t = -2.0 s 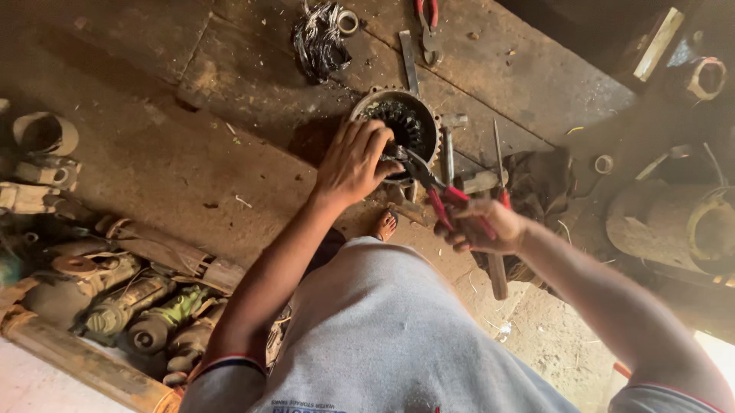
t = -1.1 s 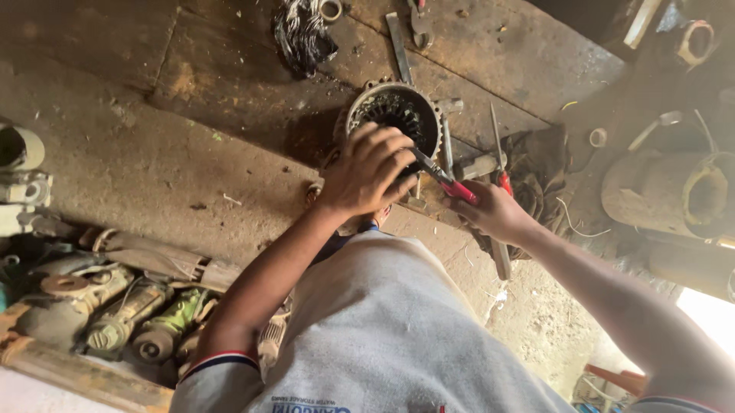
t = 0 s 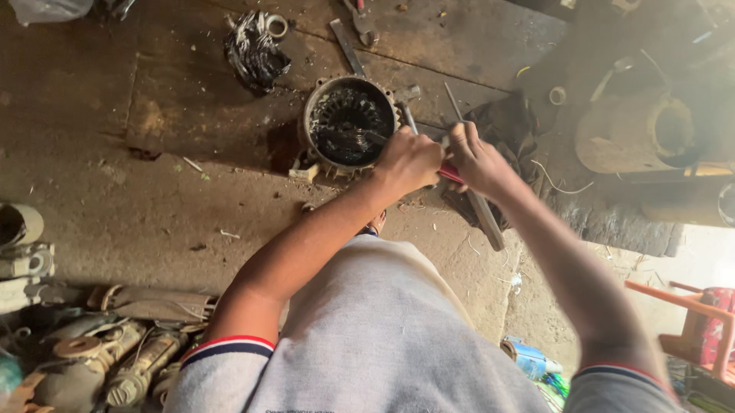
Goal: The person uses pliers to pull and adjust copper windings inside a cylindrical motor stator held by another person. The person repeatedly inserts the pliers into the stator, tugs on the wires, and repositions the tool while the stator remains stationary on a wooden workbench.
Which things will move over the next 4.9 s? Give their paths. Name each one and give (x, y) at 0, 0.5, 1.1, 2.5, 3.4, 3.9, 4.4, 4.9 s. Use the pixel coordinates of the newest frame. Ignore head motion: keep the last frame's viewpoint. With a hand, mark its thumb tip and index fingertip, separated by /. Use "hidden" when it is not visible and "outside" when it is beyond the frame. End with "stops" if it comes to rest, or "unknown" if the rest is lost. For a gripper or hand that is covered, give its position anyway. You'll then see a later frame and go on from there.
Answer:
red-handled pliers: (444, 170) (443, 178) (437, 174) (429, 168) (418, 178) (429, 170) (388, 150) (402, 155)
bundle of blackened copper windings: (347, 141) (347, 141) (347, 141) (347, 141) (347, 141) (347, 141) (340, 146) (358, 130)
left hand: (430, 171)/(422, 168) (441, 171)/(436, 171) (430, 172)/(424, 170) (458, 215)/(451, 165) (417, 167)/(396, 138) (450, 184)/(433, 155) (447, 200)/(440, 169) (381, 133)/(347, 135)
right hand: (454, 124)/(451, 143) (492, 134)/(532, 106) (498, 141)/(529, 112) (437, 170)/(414, 177) (433, 190)/(418, 179) (424, 157)/(401, 167) (413, 190)/(398, 175) (422, 167)/(407, 164)

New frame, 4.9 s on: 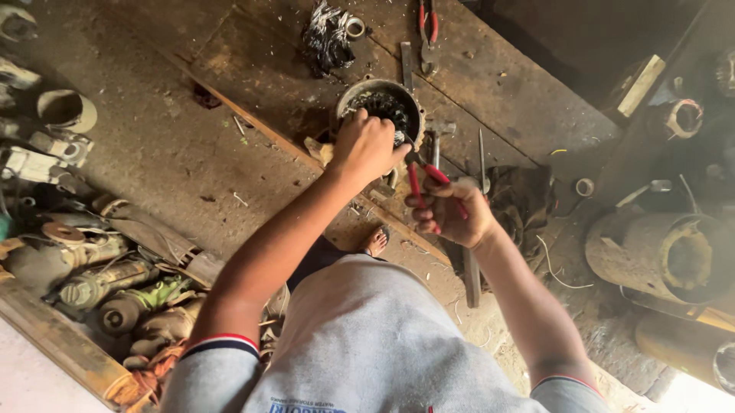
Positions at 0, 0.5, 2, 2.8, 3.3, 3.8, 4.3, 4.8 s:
red-handled pliers: (421, 174) (407, 181) (479, 127) (451, 208) (420, 206) (437, 211) (430, 214) (421, 240)
cylindrical motor stator: (378, 124) (382, 125) (394, 126) (400, 142) (418, 144) (427, 151) (427, 146) (420, 145)
bundle of blackened copper windings: (390, 135) (367, 139) (378, 126) (396, 137) (409, 145) (408, 163) (404, 168) (397, 167)
left hand: (410, 150)/(379, 140) (395, 160)/(373, 166) (333, 100)/(333, 91) (427, 155)/(396, 133) (419, 148)/(406, 142) (412, 172)/(397, 153) (405, 178)/(392, 156) (435, 226)/(461, 221)
right hand: (435, 192)/(422, 185) (406, 213)/(399, 200) (456, 148)/(471, 140) (439, 234)/(436, 221) (422, 234)/(410, 206) (428, 224)/(424, 227) (417, 228)/(418, 231) (445, 232)/(444, 229)

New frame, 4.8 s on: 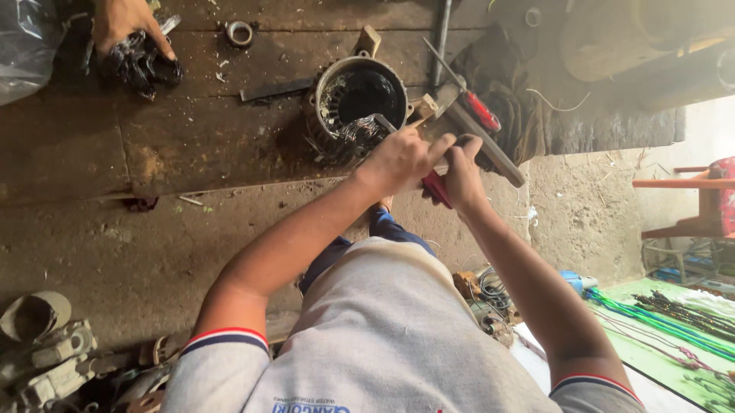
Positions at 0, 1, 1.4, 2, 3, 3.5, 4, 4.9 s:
red-handled pliers: (427, 178) (429, 172) (410, 152) (418, 152) (431, 167) (433, 161) (427, 162) (419, 159)
cylindrical motor stator: (361, 104) (361, 104) (361, 104) (378, 93) stops
bundle of blackened copper windings: (361, 133) (368, 128) (362, 124) (386, 115) (364, 127) (364, 123) (359, 129) (378, 131)
left hand: (430, 157)/(448, 137) (436, 159)/(425, 166) (430, 151)/(422, 155) (388, 122)/(388, 96) (435, 155)/(463, 122) (440, 154)/(429, 155) (434, 148)/(426, 155) (429, 160)/(428, 161)
right hand: (441, 156)/(438, 153) (526, 147)/(554, 118) (437, 154)/(437, 130) (441, 177)/(426, 172) (441, 154)/(451, 146) (476, 135)/(497, 97) (491, 139)/(508, 74) (457, 152)/(487, 116)

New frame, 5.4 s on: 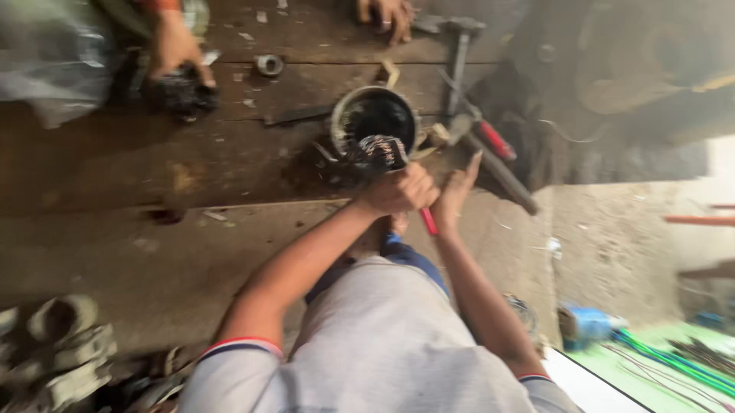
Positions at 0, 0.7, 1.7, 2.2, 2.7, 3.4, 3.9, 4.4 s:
red-handled pliers: (418, 200) (424, 181) (417, 172) (422, 172) (435, 165) (426, 162) (426, 186) (411, 178)
cylindrical motor stator: (374, 130) (382, 113) (389, 108) (386, 114) (371, 127) (367, 120) (365, 118) (359, 112)
bundle of blackened copper windings: (377, 154) (390, 130) (380, 134) (380, 137) (376, 155) (369, 155) (380, 176) (366, 149)
left hand: (431, 183)/(421, 184) (380, 137)/(374, 111) (388, 156)/(369, 116) (382, 150)/(365, 131) (386, 168)/(363, 149) (364, 76)/(350, 91) (363, 73)/(343, 87) (348, 73)/(341, 67)
right hand: (465, 172)/(486, 145) (441, 206)/(429, 191) (422, 191)/(395, 193) (426, 188)/(415, 190) (436, 184)/(449, 178) (436, 188)/(440, 177) (415, 194)/(422, 179) (422, 214)/(417, 192)

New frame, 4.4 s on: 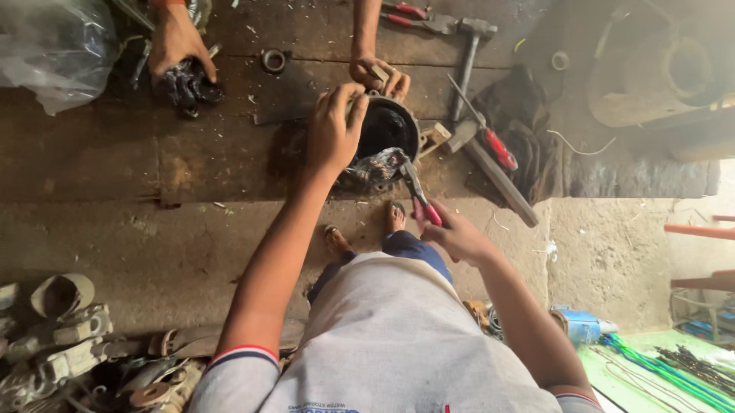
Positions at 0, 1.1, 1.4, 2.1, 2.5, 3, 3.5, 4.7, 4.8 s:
red-handled pliers: (420, 200) (398, 179) (425, 184) (405, 193) (493, 138) (491, 102) (495, 108) stops
cylindrical motor stator: (377, 139) (368, 125) (374, 134) (364, 138) (364, 138) (364, 138) (356, 137) (360, 135) (360, 132)
red-handled screwdriver: (482, 124) (482, 124) (482, 124) (482, 124) (482, 124) (482, 124) (485, 106) (449, 143) (456, 134)
bundle of blackened copper windings: (377, 168) (370, 158) (378, 162) (370, 178) (229, 143) (246, 148) stops
left hand: (367, 99)/(359, 91) (376, 176)/(360, 156) (378, 174)/(362, 155) (361, 187)/(359, 170) (243, 155)/(221, 145) (304, 131)/(294, 118) (410, 152)/(392, 164) (344, 83)/(336, 88) (344, 81)/(336, 86)
right hand: (430, 236)/(425, 212) (405, 209)/(395, 205) (434, 186)/(419, 199) (427, 218)/(417, 210) (490, 161)/(496, 146) (481, 134)/(493, 122) (493, 138)/(493, 118) (494, 160)/(462, 138) (500, 154)/(481, 131)

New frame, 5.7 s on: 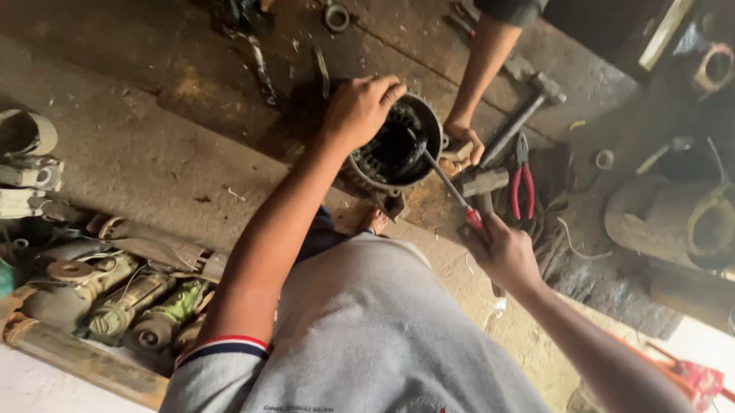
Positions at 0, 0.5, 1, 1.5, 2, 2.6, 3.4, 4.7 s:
red-handled pliers: (523, 174) (523, 174) (523, 174) (523, 174) (523, 174) (523, 174) (523, 174) (442, 214)
cylindrical motor stator: (393, 141) (423, 164) (412, 149) (416, 147) (416, 147) (416, 147) (435, 143) (434, 168)
red-handled screwdriver: (459, 198) (455, 224) (461, 211) (450, 200) (450, 196) (432, 192) (560, 221) (564, 240)
left hand: (399, 88)/(392, 84) (456, 108)/(444, 105) (441, 125)/(449, 124) (470, 210)/(454, 214) (454, 225)/(445, 219) (437, 202)/(430, 203) (449, 184)/(434, 155) (433, 206)/(419, 159)
right hand: (465, 232)/(476, 227) (453, 245)/(460, 238) (455, 230)/(468, 227) (530, 260)/(555, 228) (531, 285)/(560, 242) (496, 226)/(506, 191) (539, 232)/(562, 230) (438, 251)/(431, 227)

